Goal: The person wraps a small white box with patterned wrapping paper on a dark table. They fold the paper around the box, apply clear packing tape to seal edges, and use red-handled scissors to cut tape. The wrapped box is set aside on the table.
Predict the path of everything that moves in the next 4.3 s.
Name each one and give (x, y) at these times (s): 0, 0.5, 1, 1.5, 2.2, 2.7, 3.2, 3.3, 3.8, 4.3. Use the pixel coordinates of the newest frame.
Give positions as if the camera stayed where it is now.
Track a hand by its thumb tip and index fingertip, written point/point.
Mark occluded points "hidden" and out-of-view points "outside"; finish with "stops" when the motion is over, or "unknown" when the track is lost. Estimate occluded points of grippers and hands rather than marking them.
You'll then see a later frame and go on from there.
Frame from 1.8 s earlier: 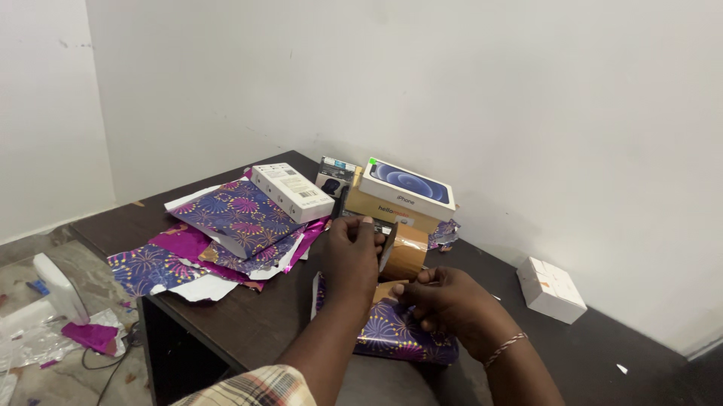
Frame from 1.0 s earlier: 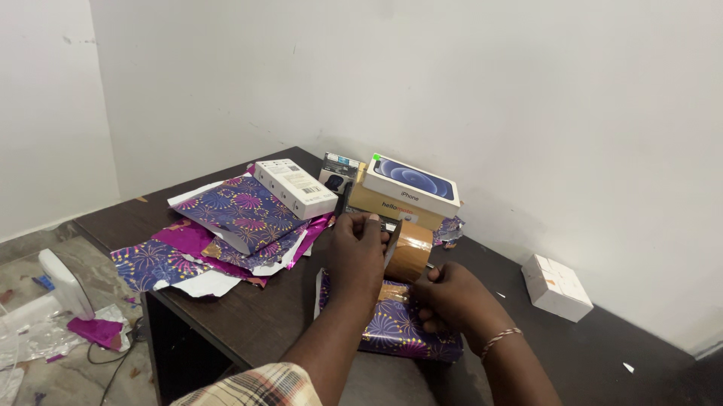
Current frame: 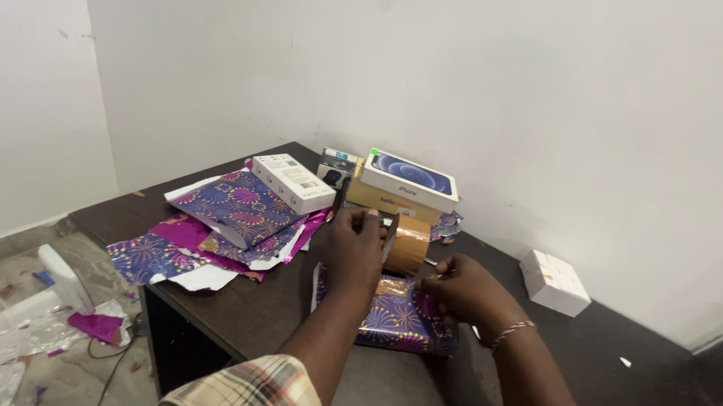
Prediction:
small white box wrapped in purple fireworks paper: (386, 312) (386, 311) (385, 315) (383, 314) (387, 312) (384, 309) (385, 308) (387, 309) (400, 282) (501, 228)
left hand: (375, 211)/(375, 216) (374, 214)/(375, 220) (375, 216)/(376, 222) (374, 207)/(375, 215) (371, 210)/(373, 214) (366, 210)/(370, 215) (369, 205)/(375, 212) (366, 206)/(372, 211) (332, 135)/(347, 137) (471, 190)/(445, 172)
right hand: (416, 280)/(434, 279) (405, 288)/(428, 291) (383, 289)/(419, 282) (377, 298)/(418, 284) (405, 280)/(419, 278) (385, 355)/(380, 262) (390, 358)/(398, 266) (396, 359)/(403, 269) (415, 313)/(428, 250) (528, 248)/(493, 230)

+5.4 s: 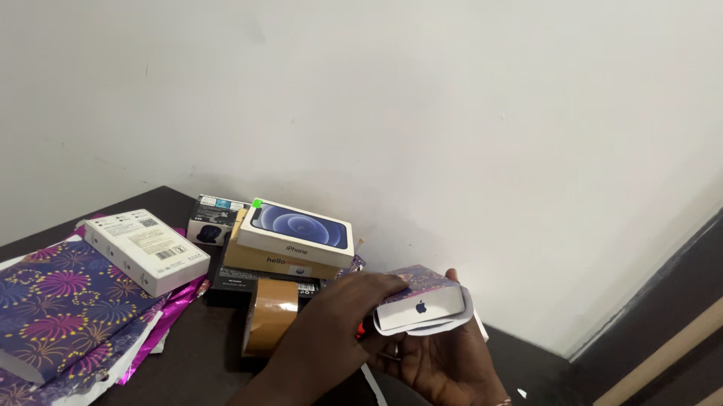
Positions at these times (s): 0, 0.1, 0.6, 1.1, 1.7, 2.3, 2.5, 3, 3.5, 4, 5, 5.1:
small white box wrapped in purple fireworks paper: (416, 302) (415, 306) (373, 261) (369, 259) (369, 263) (391, 265) (454, 291) (427, 317) (413, 321) (406, 319) (386, 326) (391, 327)
left hand: (393, 339)/(402, 283) (402, 341)/(396, 286) (330, 249)/(335, 237) (349, 254)/(344, 238) (382, 288)/(369, 261) (364, 270)/(366, 256) (333, 249)/(350, 246) (421, 327)/(403, 264) (412, 311)/(404, 278) (400, 297)/(393, 267) (360, 260)/(363, 249) (360, 260)/(364, 246)
right hand: (457, 272)/(389, 284) (463, 283)/(393, 294) (489, 313)/(463, 326) (414, 321)/(421, 315) (401, 322)/(409, 312) (448, 306)/(465, 298) (524, 299)/(531, 295) (445, 323)/(484, 290) (429, 322)/(456, 281) (450, 303)/(462, 291) (406, 316)/(422, 283) (414, 309)/(430, 283)

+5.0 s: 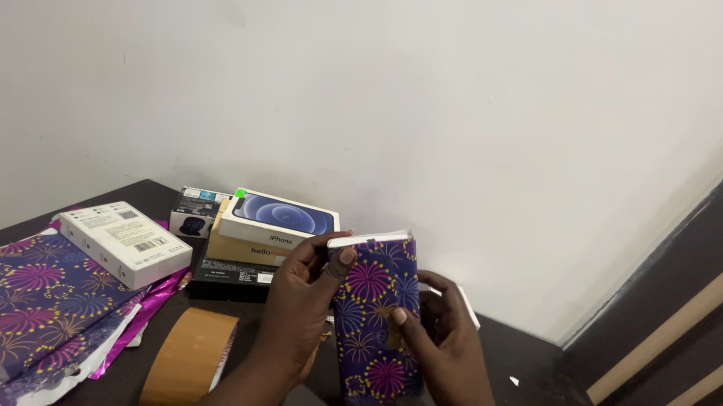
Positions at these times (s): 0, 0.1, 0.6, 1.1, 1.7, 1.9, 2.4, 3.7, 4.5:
small white box wrapped in purple fireworks paper: (377, 318) (382, 319) (432, 339) (422, 313) (390, 303) (382, 301) (361, 302) (349, 301) (348, 305)
left hand: (348, 251)/(353, 241) (349, 251)/(354, 238) (390, 351)/(414, 294) (398, 337)/(396, 292) (382, 293)/(383, 267) (369, 285)/(369, 266) (335, 264)/(334, 254) (325, 260)/(317, 244) (328, 259)/(322, 243)
right hand: (397, 308)/(414, 274) (406, 301)/(422, 274) (446, 309)/(423, 312) (441, 300)/(398, 328) (430, 296)/(385, 336) (428, 294)/(388, 336) (408, 294)/(374, 328) (373, 307)/(394, 271) (384, 308)/(399, 273)

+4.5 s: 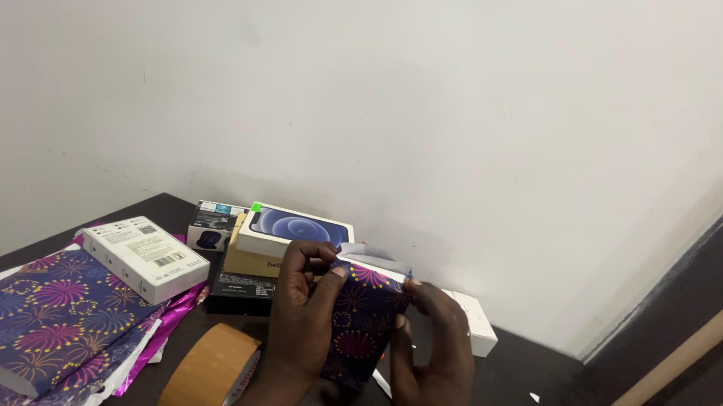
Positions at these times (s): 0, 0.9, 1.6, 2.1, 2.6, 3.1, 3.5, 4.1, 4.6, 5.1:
left hand: (343, 270)/(336, 254) (341, 267)/(334, 259) (350, 265)/(341, 259) (344, 261)/(342, 255) (343, 268)/(348, 259) (341, 257)/(349, 260) (353, 259)/(341, 265) (353, 263)/(343, 269) (352, 262)/(346, 266) (352, 261)/(344, 263)
right hand: (399, 319)/(413, 284) (404, 318)/(433, 289) (401, 318)/(435, 287) (400, 316)/(438, 290) (403, 316)/(440, 288) (405, 314)/(445, 285) (425, 305)/(456, 282) (427, 281)/(402, 274) (421, 281)/(407, 275) (421, 287)/(422, 278)

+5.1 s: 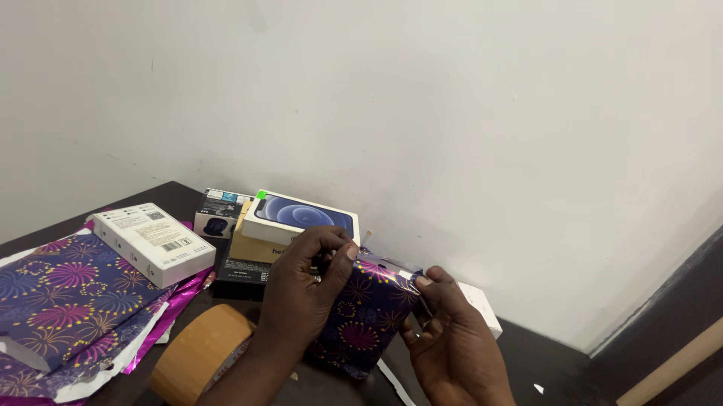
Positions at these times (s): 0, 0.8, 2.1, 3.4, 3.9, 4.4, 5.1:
small white box wrapped in purple fireworks paper: (365, 314) (364, 316) (362, 322) (375, 323) (370, 312) (377, 315) (383, 301)
roll of brown packing tape: (203, 356) (203, 356) (203, 356) (203, 356) (203, 356) (188, 349) (461, 282)
left hand: (355, 253)/(347, 254) (353, 251)/(360, 251) (362, 274)/(365, 258) (388, 307)/(410, 282) (395, 306)/(402, 280) (393, 306)/(406, 281) (424, 336)/(398, 280)
right hand: (424, 279)/(426, 270) (425, 280)/(416, 280) (424, 288)/(402, 278) (422, 275)/(430, 263) (387, 305)/(400, 291) (217, 351)/(211, 333) (486, 286)/(503, 283)

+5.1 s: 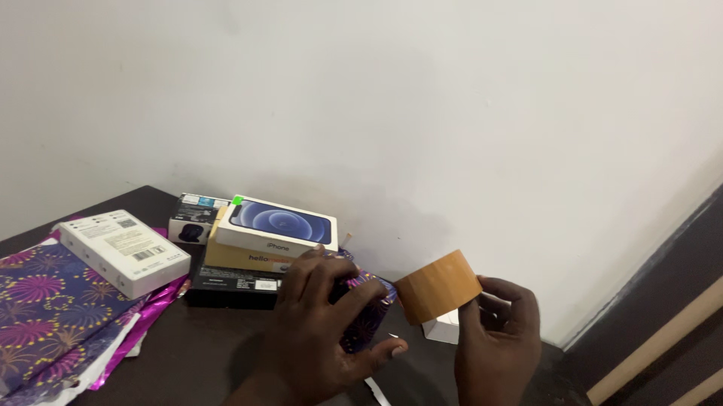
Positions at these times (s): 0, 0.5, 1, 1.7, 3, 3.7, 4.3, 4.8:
small white box wrapped in purple fireworks paper: (359, 310) (357, 311) (362, 309) (361, 308) (361, 306) (355, 297) stops
roll of brown packing tape: (438, 288) (423, 301) (421, 303) (410, 302) (409, 350) (411, 361) (416, 349) (413, 346)
left hand: (401, 345)/(374, 288) (409, 365)/(380, 287) (406, 363)/(382, 282) (395, 339)/(380, 284) (398, 341)/(381, 281) (391, 347)/(383, 277) stops
right hand: (465, 291)/(482, 287) (454, 298)/(453, 289) (443, 313)/(435, 321) (439, 300)/(414, 301) (440, 297)/(415, 326) (455, 322)/(433, 333) (464, 358)/(433, 336) (430, 373)/(414, 348)

